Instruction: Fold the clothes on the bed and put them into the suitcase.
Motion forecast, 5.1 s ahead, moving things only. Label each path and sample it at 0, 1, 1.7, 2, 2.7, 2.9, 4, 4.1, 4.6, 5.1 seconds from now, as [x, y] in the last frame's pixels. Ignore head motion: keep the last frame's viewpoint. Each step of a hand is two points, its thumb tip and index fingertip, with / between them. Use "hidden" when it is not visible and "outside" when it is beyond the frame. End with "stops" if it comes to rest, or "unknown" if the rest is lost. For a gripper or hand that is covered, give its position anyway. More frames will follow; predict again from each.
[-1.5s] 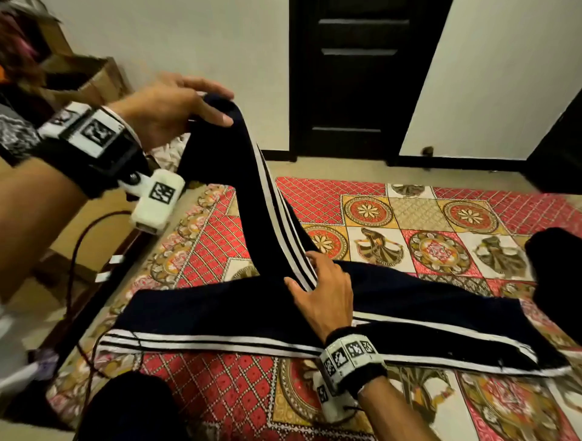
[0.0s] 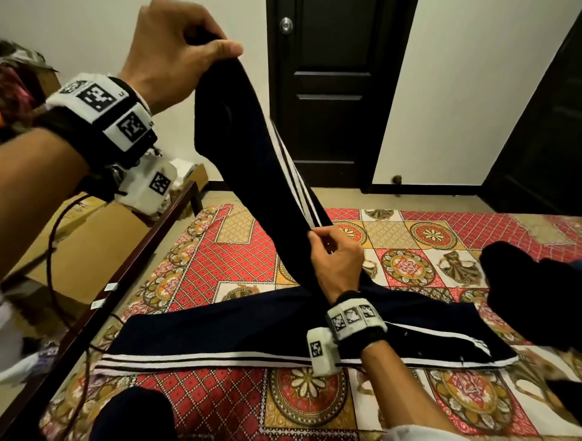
navy track pants with white stripes: [305, 309] [291, 314] [320, 301] [310, 314] [288, 312] [283, 314] [281, 317] [281, 317] [284, 319] [292, 319]
left hand: [243, 40]/[229, 44] [217, 90]/[209, 90] [202, 143]/[196, 139] [156, 194]/[154, 186] [123, 323]/[116, 340] [139, 329]/[120, 345] [136, 314]/[128, 315] [127, 314]/[124, 315] [136, 334]/[120, 329] [126, 339]/[113, 324]
right hand: [314, 232]/[315, 232] [300, 257]/[301, 255] [359, 207]/[359, 209] [330, 232]/[324, 228] [280, 357]/[275, 353] [279, 362]/[272, 356] [275, 362]/[274, 358] [271, 363]/[270, 359] [272, 362]/[270, 356] [284, 364]/[282, 360]

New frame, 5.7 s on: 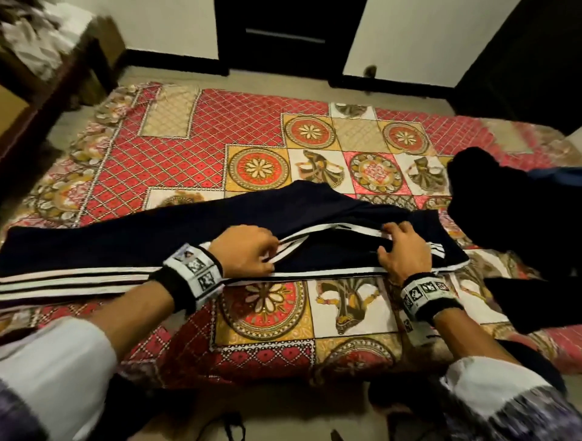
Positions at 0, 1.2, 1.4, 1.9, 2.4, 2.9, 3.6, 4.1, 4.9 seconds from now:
navy track pants with white stripes: [264, 223] [284, 236] [285, 239] [287, 236] [286, 236] [300, 241] [323, 234] [332, 234] [325, 237]
left hand: [271, 266]/[266, 259] [247, 279]/[252, 276] [235, 287]/[243, 283] [260, 276]/[253, 273] [257, 281]/[252, 272] [305, 218]/[302, 217] [315, 186]/[311, 181] [321, 200]/[327, 189] [301, 189]/[299, 173]
right hand: [381, 249]/[387, 231] [421, 243]/[428, 239] [421, 259]/[432, 248] [427, 238]/[436, 252] [453, 252]/[461, 246] [386, 247]/[387, 233] [403, 256]/[406, 259] [437, 254]/[440, 252] [428, 265]/[443, 231]

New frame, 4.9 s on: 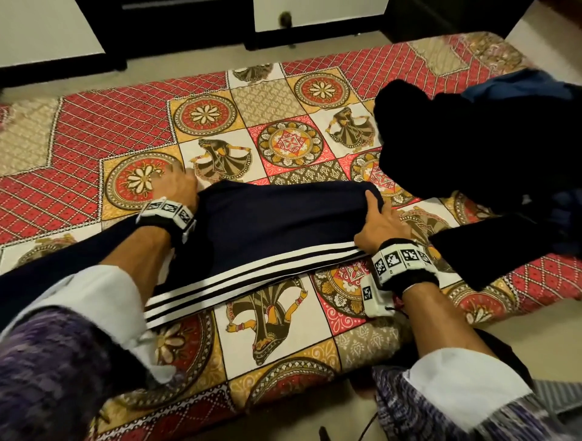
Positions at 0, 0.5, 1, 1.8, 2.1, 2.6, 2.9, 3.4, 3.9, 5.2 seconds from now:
navy track pants with white stripes: [236, 241] [232, 244] [204, 251] [147, 274] [135, 275] [108, 290] [66, 313] [87, 301] [134, 261] [268, 234]
left hand: [194, 191]/[188, 172] [245, 200]/[241, 180] [192, 240]/[188, 211] outside outside outside outside outside [199, 248]/[194, 211] [224, 287]/[215, 249]
right hand: [361, 239]/[371, 193] [355, 244]/[349, 196] [346, 242]/[341, 193] [132, 396]/[107, 339] [92, 372]/[79, 327] [110, 381]/[92, 341] [93, 391]/[80, 347] [1, 346]/[35, 326] [173, 199]/[170, 213] [363, 179]/[378, 173]

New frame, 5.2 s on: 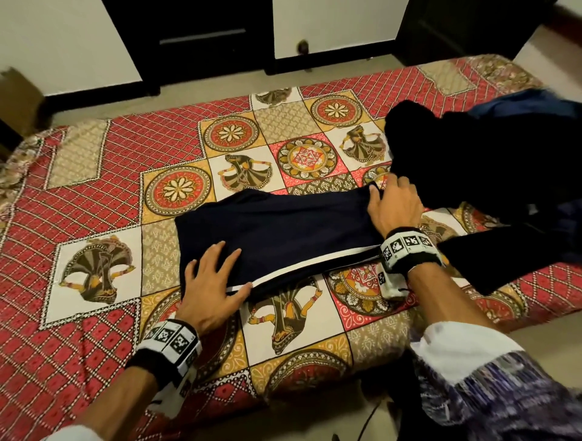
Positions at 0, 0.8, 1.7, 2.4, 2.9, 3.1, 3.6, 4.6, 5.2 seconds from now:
navy track pants with white stripes: [286, 236] [283, 241] [277, 225] hidden hidden outside outside outside outside
left hand: [247, 282]/[239, 249] [208, 263]/[174, 250] [158, 213]/[156, 215] [403, 255]/[406, 233] outside outside outside/[543, 431] outside [581, 241]/[553, 209]
right hand: [373, 189]/[387, 184] [371, 211]/[389, 209] [388, 202]/[389, 202] unknown

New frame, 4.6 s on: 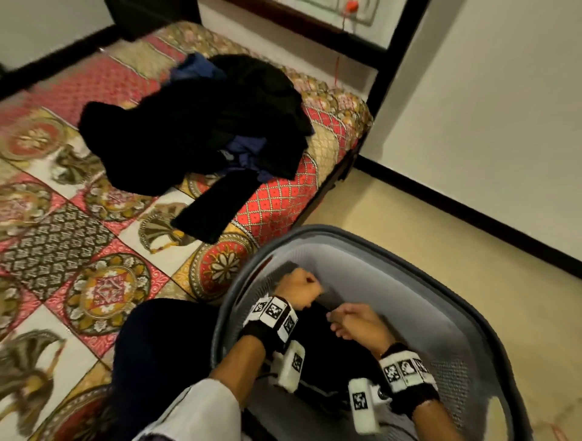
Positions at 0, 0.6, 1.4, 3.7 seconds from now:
plain black pants: [155, 136] [155, 136] [131, 124] outside
left hand: [323, 290]/[319, 297] [222, 177]/[203, 161] [38, 68]/[72, 79] unknown
right hand: [330, 318]/[331, 325] [268, 129]/[291, 108] [57, 151]/[55, 134] outside

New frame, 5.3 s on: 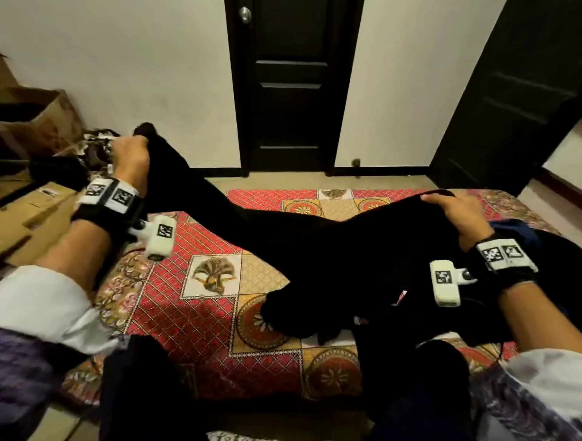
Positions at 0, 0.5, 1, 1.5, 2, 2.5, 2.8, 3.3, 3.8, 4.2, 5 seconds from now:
plain black pants: [332, 264] [311, 295] [290, 303] [276, 295] [300, 283] [333, 296] [336, 250] [323, 191] [356, 202] [280, 202] outside
left hand: [144, 142]/[152, 141] [289, 282]/[277, 279] [277, 268]/[281, 268] [265, 237]/[275, 234] [272, 255]/[265, 234] [317, 291]/[326, 281] [270, 181]/[265, 188] [243, 99]/[243, 89] [268, 206]/[267, 209] [152, 74]/[164, 77] outside
right hand: [418, 195]/[420, 196] [322, 260]/[324, 262] [324, 307]/[320, 314] [300, 300]/[298, 310] [334, 237]/[333, 218] [380, 235]/[372, 218] [412, 183]/[425, 168] [413, 78]/[415, 73] [416, 68]/[444, 74] [371, 126]/[404, 117] outside

